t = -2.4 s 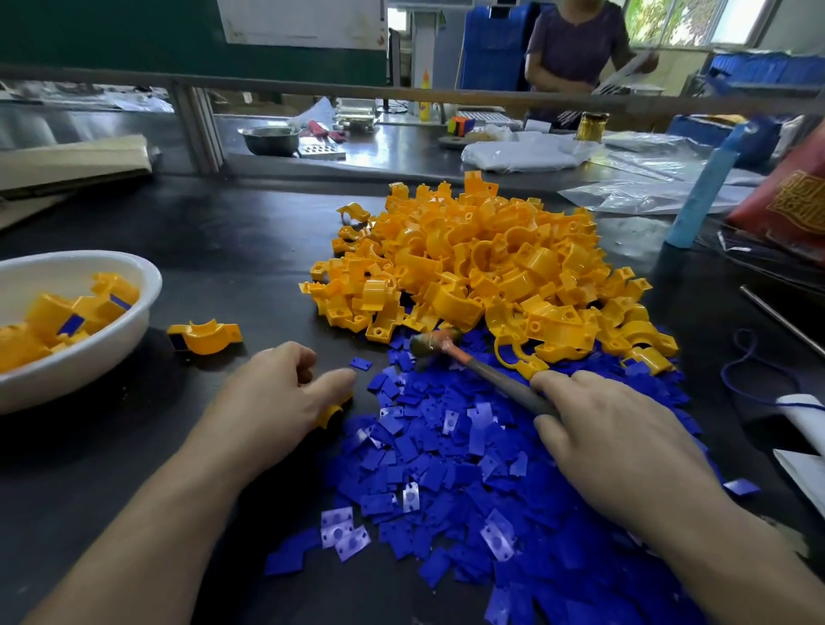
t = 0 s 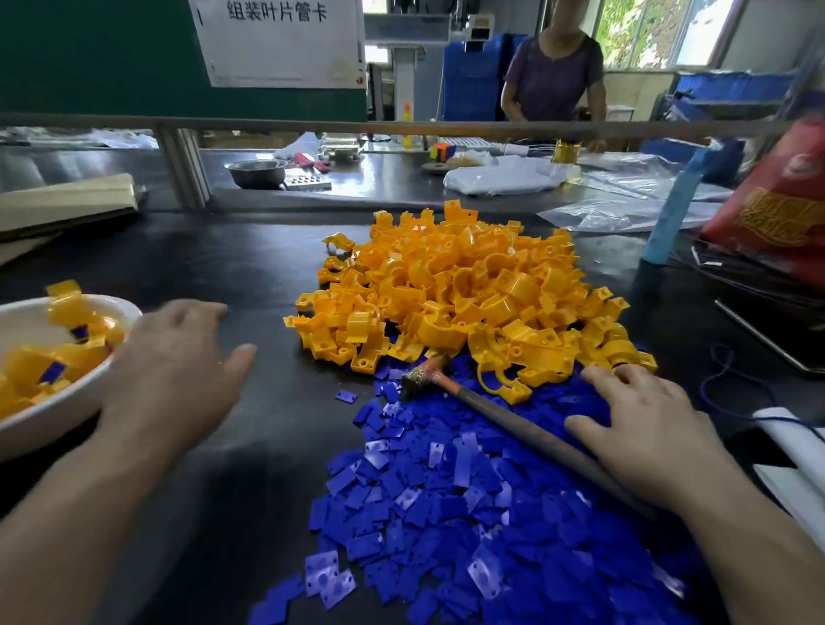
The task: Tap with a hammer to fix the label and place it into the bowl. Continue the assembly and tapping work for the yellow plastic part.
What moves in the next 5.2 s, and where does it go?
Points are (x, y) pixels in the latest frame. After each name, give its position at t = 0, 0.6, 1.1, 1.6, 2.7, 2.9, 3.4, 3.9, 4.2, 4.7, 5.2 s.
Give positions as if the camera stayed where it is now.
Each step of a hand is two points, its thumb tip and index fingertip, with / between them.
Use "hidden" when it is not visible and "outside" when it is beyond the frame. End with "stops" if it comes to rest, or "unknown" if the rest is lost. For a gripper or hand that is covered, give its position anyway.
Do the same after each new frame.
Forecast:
small hammer with dark handle: (516, 428) (516, 428) (516, 428) (516, 428) (516, 428) (516, 428) (516, 428) (516, 428) (516, 428) (490, 415) (431, 394)
yellow plastic pipe clamp: hidden (375, 364) (428, 433) (403, 431) (431, 456) (441, 460) (441, 466) (450, 475) (440, 476) (308, 440) (302, 426)
small blue plastic label: hidden hidden hidden hidden hidden (452, 422) (446, 424) (445, 435) (442, 431) (322, 421) (315, 414)
left hand: (239, 345)/(208, 316) (389, 380)/(399, 355) (404, 386)/(426, 388) (379, 389)/(393, 387) (441, 454)/(424, 397) (455, 462)/(436, 399) (432, 440)/(448, 405) (435, 439)/(454, 416) (428, 427)/(448, 415) (309, 394)/(328, 399) (328, 436)/(300, 408)
right hand: (561, 407)/(578, 359) (564, 404)/(549, 407) (424, 459)/(430, 367) (438, 487)/(448, 414) (464, 430)/(453, 421) (463, 423)/(455, 400) (450, 429)/(451, 407) (455, 438)/(444, 416) (450, 434)/(436, 418) (500, 435)/(504, 396) (459, 427)/(433, 412)

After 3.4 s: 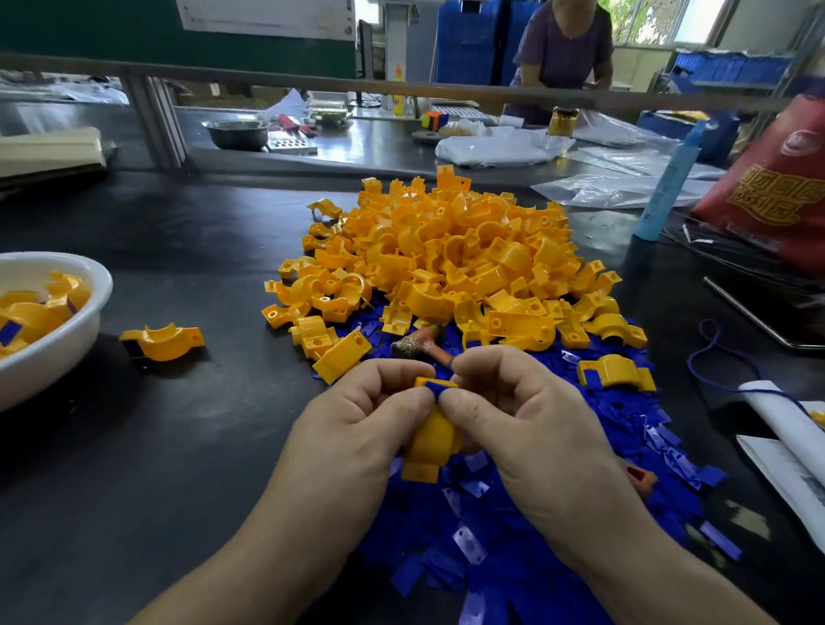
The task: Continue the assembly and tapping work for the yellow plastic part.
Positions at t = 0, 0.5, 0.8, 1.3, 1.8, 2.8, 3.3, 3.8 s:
small hammer with dark handle: (443, 357) (443, 357) (443, 357) (482, 383) (423, 357) (391, 368) (510, 345) (514, 360)
yellow plastic pipe clamp: (431, 432) (440, 442) (429, 443) (291, 408) (285, 394) (288, 392) (42, 261) hidden
small blue plastic label: (437, 389) (436, 400) (433, 397) (305, 389) (299, 382) (300, 384) (61, 244) hidden
left hand: (423, 405)/(440, 370) (426, 405)/(445, 382) (417, 393)/(439, 381) (292, 360)/(312, 366) (312, 404)/(283, 376) (306, 397)/(281, 378) (85, 264)/(43, 300) (115, 302)/(66, 291)
right hand: (441, 394)/(443, 372) (446, 403)/(435, 381) (442, 398)/(428, 382) (491, 404)/(496, 365) (451, 393)/(424, 375) (420, 407)/(398, 363) (525, 374)/(527, 332) (529, 376)/(535, 357)

